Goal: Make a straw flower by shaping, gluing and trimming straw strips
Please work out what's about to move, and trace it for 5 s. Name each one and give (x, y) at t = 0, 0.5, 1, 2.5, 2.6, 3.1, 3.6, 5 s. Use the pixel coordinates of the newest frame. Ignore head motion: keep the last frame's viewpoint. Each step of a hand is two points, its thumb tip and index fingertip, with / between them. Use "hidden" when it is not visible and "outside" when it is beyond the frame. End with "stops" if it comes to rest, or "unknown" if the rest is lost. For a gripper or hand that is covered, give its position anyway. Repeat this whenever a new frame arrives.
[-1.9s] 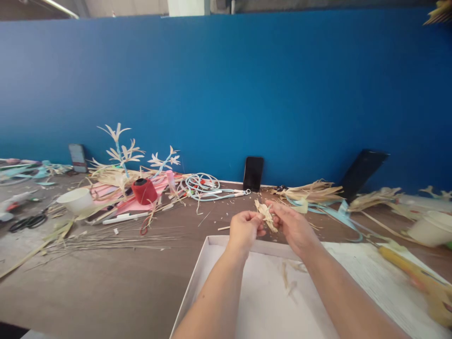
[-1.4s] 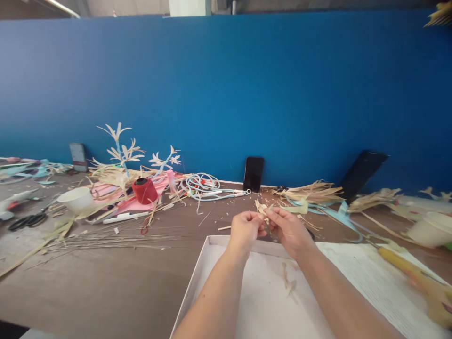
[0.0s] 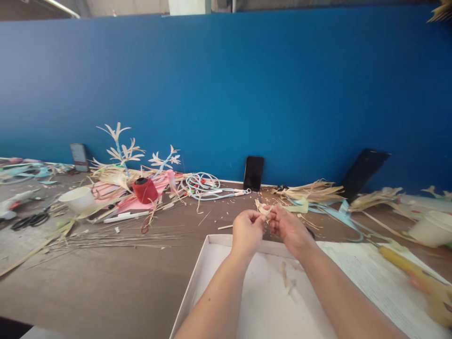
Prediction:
left hand: (264, 216)/(265, 220) (264, 215)/(265, 220) (265, 211)/(263, 216) (266, 219)/(268, 224) (265, 218)/(267, 223) (269, 222)/(272, 226) (271, 220)/(270, 220) (265, 216)/(265, 218)
right hand: (275, 205)/(266, 209) (267, 211)/(269, 219) (276, 203)/(266, 203) (279, 203)/(267, 204) (286, 199)/(270, 199) (277, 207)/(269, 212) (271, 210)/(267, 214) (283, 208)/(281, 210)

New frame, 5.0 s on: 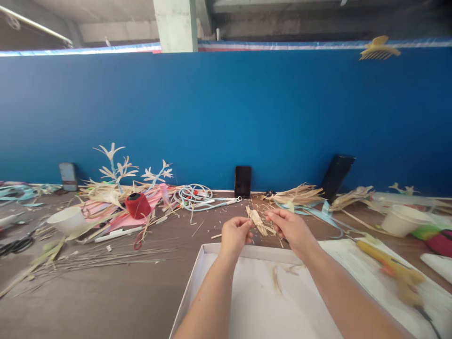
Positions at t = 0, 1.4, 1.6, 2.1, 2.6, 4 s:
small straw piece: (257, 222) (249, 222) (249, 222) (247, 221) (247, 220) hidden
pale straw strip: (290, 269) (287, 267) (282, 256) (267, 250) (268, 234) (256, 224)
right hand: (267, 212)/(266, 214) (292, 267)/(292, 271) (282, 261)/(284, 266) (270, 254)/(268, 254) (267, 235)/(267, 233) (258, 226)/(258, 222)

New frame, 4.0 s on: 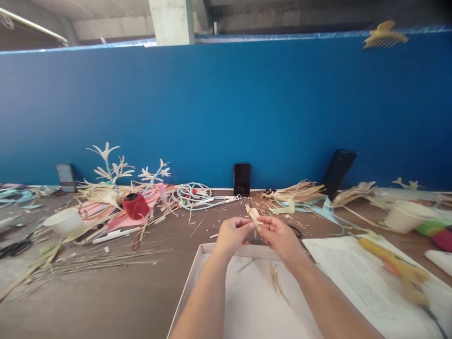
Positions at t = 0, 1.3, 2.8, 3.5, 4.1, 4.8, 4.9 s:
pale straw strip: (255, 223) (243, 217) (242, 211) stops
black scissors: (295, 231) (285, 219) (262, 237) stops
left hand: (255, 224)/(254, 225) (247, 218)/(245, 215) (244, 211)/(240, 209) (242, 212)/(238, 210) (242, 212)/(238, 206) stops
right hand: (256, 226)/(257, 220) (291, 223)/(282, 218) (254, 241)/(246, 229) stops

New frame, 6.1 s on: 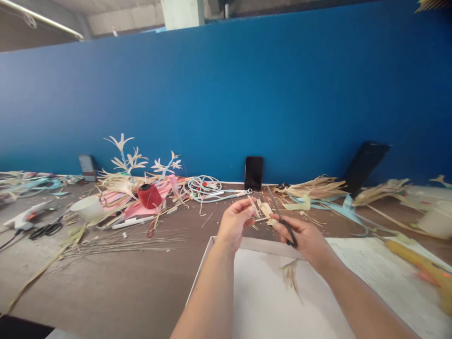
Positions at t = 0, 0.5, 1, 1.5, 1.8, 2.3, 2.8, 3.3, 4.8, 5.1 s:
pale straw strip: (253, 204) (254, 206) (253, 205) (252, 203) (253, 205) (255, 208) (263, 210) (276, 218) (282, 221) (282, 225)
black scissors: (282, 222) (280, 228) (277, 230) (296, 220) (312, 225) (308, 230) (305, 233) hidden hidden hidden
left hand: (256, 207)/(255, 199) (256, 207)/(257, 201) (255, 206)/(253, 201) (254, 206)/(251, 203) (257, 207)/(253, 205) (259, 210)/(255, 207) (267, 213)/(263, 210) (280, 224)/(274, 213) (272, 237)/(272, 239) (275, 236)/(274, 239)
right hand: (276, 222)/(272, 214) (273, 229)/(267, 218) (270, 233)/(264, 222) (290, 224)/(296, 215) (308, 228)/(323, 233) (301, 231)/(320, 236) (302, 213)/(299, 216) (280, 218)/(277, 223) (294, 214)/(289, 218) (288, 218)/(285, 222)

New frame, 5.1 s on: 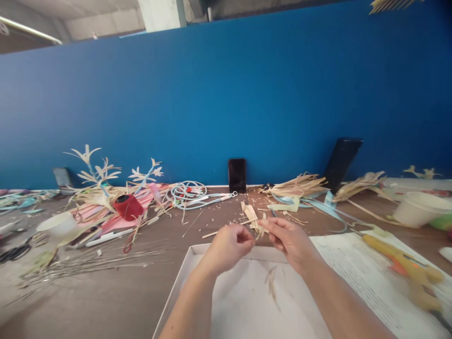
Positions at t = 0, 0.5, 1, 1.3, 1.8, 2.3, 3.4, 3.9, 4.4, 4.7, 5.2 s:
left hand: (252, 242)/(251, 244) (262, 232)/(256, 230) (256, 227)/(254, 226) (258, 231)/(260, 230) (261, 231)/(256, 234) (259, 230)/(254, 235) (261, 230)/(256, 235) (261, 229)/(259, 232) (260, 228)/(255, 233) (262, 232)/(258, 231) (260, 228)/(259, 232)

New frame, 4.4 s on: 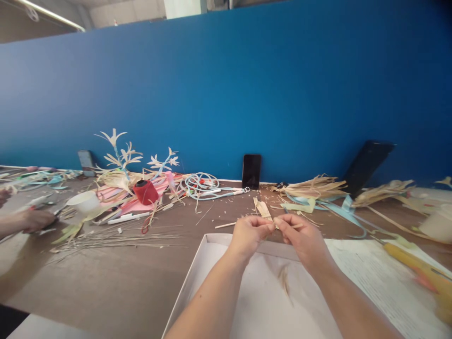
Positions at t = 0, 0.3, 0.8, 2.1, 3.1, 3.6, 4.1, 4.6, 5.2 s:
right hand: (277, 218)/(276, 224) (278, 217)/(277, 225) (278, 217)/(275, 222) (285, 212)/(280, 212) (287, 211)/(281, 209) (287, 212)/(280, 208) stops

